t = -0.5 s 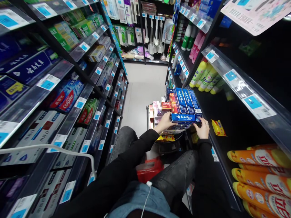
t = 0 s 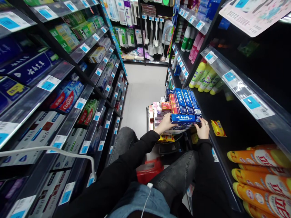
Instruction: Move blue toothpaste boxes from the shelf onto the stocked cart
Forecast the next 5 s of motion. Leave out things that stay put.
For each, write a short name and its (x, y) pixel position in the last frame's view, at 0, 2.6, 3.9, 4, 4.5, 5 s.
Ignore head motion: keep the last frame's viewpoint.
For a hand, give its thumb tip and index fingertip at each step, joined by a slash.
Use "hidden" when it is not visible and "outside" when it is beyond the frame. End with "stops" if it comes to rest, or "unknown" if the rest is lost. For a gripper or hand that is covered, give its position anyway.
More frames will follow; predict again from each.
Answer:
blue toothpaste box: hidden outside (169, 71) (171, 74) (173, 87) (175, 88)
right hand: (195, 123)/(199, 118) (163, 181)/(157, 164) (184, 79)/(181, 69) (185, 80)/(182, 72) (183, 88)/(181, 87) (181, 88)/(183, 88)

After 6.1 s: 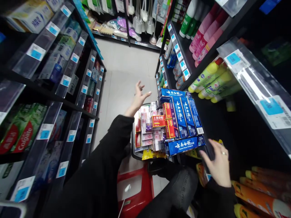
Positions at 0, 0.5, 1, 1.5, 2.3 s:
small yellow packet: hidden (219, 146) (251, 191) (210, 123) (194, 112)
right hand: (204, 150)/(210, 139) (216, 149)/(223, 145) (264, 199)/(225, 168) (207, 126)/(208, 121) (193, 114)/(199, 115)

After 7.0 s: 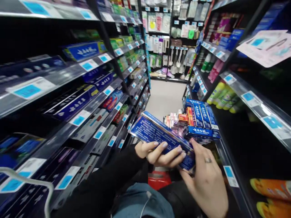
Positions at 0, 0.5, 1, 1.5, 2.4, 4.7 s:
blue toothpaste box: (162, 140) (189, 134) (187, 147) (201, 135) (206, 122) hidden
left hand: (172, 155)/(182, 154) (176, 135)/(175, 117) (173, 146)/(175, 138) (172, 137)/(176, 124) (146, 150)/(143, 140) outside
right hand: (181, 164)/(191, 140) (206, 150)/(208, 141) (203, 160)/(199, 137) (210, 142)/(207, 129) (215, 127)/(212, 119) (145, 169)/(141, 149)

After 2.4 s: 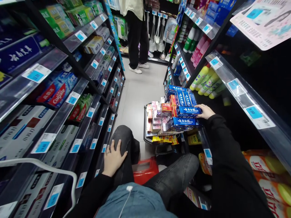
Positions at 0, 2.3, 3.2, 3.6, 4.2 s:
blue toothpaste box: hidden hidden (147, 178) (159, 182) (172, 136)
right hand: (197, 116)/(195, 107) (121, 208)/(109, 180) (176, 194)/(177, 175) (199, 196)/(183, 156) (186, 140)/(178, 126)

